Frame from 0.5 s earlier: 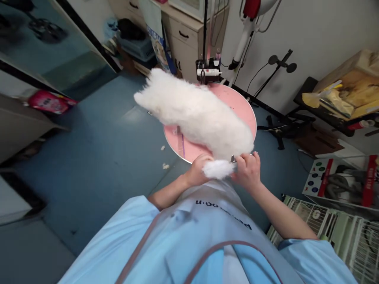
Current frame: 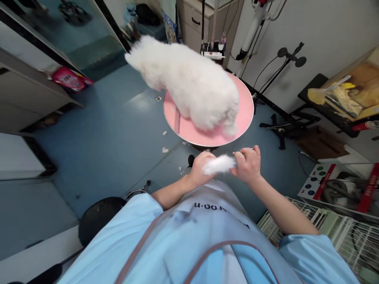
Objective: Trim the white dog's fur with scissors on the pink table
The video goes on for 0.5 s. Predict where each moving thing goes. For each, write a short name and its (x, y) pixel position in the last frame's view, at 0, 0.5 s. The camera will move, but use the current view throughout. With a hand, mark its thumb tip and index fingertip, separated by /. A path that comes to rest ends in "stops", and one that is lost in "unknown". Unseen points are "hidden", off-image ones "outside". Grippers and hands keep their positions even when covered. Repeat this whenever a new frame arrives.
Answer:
metal grooming scissors and comb: (235, 162) (239, 169)
left hand: (220, 166)/(217, 163) (222, 176)/(219, 164)
right hand: (229, 164)/(231, 156) (239, 180)/(244, 174)

